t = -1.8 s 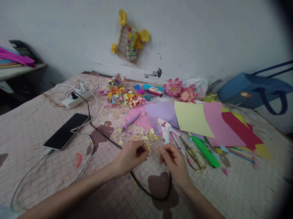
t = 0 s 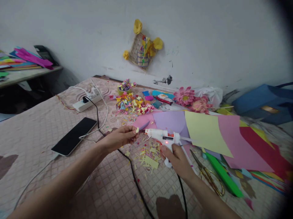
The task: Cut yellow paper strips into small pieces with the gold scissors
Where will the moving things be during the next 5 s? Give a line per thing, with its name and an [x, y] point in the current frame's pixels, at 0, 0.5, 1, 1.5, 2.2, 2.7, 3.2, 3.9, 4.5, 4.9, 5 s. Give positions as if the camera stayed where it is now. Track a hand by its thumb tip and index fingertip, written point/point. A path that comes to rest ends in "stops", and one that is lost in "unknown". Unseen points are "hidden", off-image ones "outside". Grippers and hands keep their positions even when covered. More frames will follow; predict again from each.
white hot glue gun: [166, 139] [166, 140] [167, 140] [178, 144] [191, 149] [186, 153] stops
right hand: [162, 146]/[166, 157] [162, 147]/[165, 158] [163, 147]/[166, 159] [172, 151]/[175, 164] [185, 155]/[186, 160] [196, 175]/[198, 174] [144, 145]/[136, 134] [143, 145]/[136, 137] [142, 143]/[136, 135] [146, 145]/[140, 138] [146, 145]/[140, 139]

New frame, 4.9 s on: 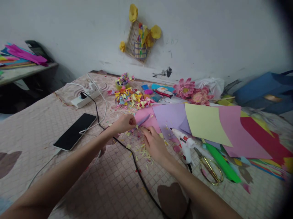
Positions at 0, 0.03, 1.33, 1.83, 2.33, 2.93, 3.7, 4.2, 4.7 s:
white hot glue gun: [185, 144] [185, 144] [185, 144] [185, 144] [185, 144] [194, 142] [178, 156] [178, 156] [190, 133]
small yellow paper flower: [129, 146] [129, 146] hidden hidden hidden [141, 139] [144, 139] [144, 140] [142, 138]
left hand: [135, 126]/[135, 126] [135, 126]/[135, 126] [129, 146]/[127, 149] unknown
right hand: [146, 137]/[140, 131] [146, 138]/[140, 132] [202, 171]/[195, 164] [205, 165]/[199, 158] [192, 155]/[195, 147] [188, 151]/[186, 155] [174, 166]/[171, 169] [174, 166]/[174, 173] [184, 140]/[183, 139]

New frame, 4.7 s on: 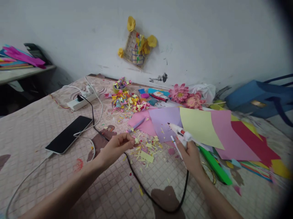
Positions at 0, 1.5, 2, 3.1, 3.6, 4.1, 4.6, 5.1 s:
small yellow paper flower: [136, 141] [134, 143] [133, 142] [138, 137] [138, 136] [134, 134] [131, 126] [132, 127]
left hand: [137, 142]/[133, 145] [134, 143]/[136, 145] [133, 142]/[136, 142] [136, 149]/[140, 141] [131, 142]/[134, 135] [130, 136]/[131, 138] [128, 126]/[127, 128] [131, 126]/[130, 128]
right hand: [177, 142]/[177, 141] [136, 146]/[134, 144] [135, 145]/[133, 145] [140, 140]/[138, 142] [140, 140]/[139, 142] [136, 137]/[135, 138] [141, 135]/[135, 129] [140, 133]/[135, 126]

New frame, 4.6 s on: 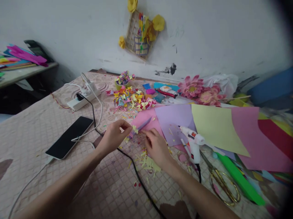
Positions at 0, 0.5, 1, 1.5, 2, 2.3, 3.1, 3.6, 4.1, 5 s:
left hand: [131, 129]/[131, 131] [135, 129]/[134, 131] [135, 129]/[133, 132] [134, 130]/[134, 132] [134, 131]/[134, 132] [134, 130]/[134, 132] [134, 132]/[136, 132] [133, 133]/[136, 133] [134, 133]/[136, 134] [119, 134]/[119, 132]
right hand: [146, 139]/[140, 132] [145, 136]/[139, 127] [146, 137]/[140, 127] [147, 137]/[140, 128] [146, 138]/[140, 128] [146, 139]/[139, 130] [145, 140]/[137, 131] [145, 140]/[137, 131] [146, 137]/[140, 129] [156, 130]/[152, 120]

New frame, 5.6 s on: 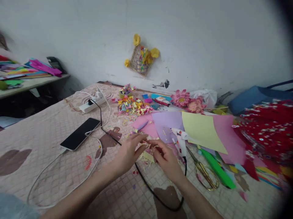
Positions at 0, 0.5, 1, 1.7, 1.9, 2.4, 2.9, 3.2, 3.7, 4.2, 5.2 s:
left hand: [145, 145]/[148, 141] [134, 153]/[130, 159] [122, 143]/[121, 132] [131, 131]/[132, 126] [134, 130]/[133, 128] [140, 134]/[139, 132] [135, 129]/[134, 126] [142, 125]/[141, 121] [149, 121]/[147, 120] [143, 122]/[143, 121] [147, 144]/[146, 146]
right hand: [153, 148]/[147, 144] [163, 156]/[160, 152] [164, 161]/[160, 159] [165, 162]/[160, 162] [160, 160]/[156, 161] [146, 125]/[145, 130] [142, 126]/[142, 125] [142, 127]/[141, 127] unknown

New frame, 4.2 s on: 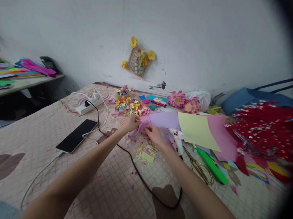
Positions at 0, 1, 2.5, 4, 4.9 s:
decorated purple paper tube: [134, 132] [139, 128] stops
yellow paper strip: [147, 157] [147, 157] [159, 155] [163, 160] [161, 161]
left hand: [141, 123]/[141, 122] [145, 144]/[145, 146] [152, 162]/[158, 160] [160, 172]/[160, 169] [163, 174]/[159, 161]
right hand: [144, 129]/[143, 132] [156, 161]/[152, 160] [162, 161]/[162, 164] [164, 165]/[167, 170] [163, 166]/[163, 170]

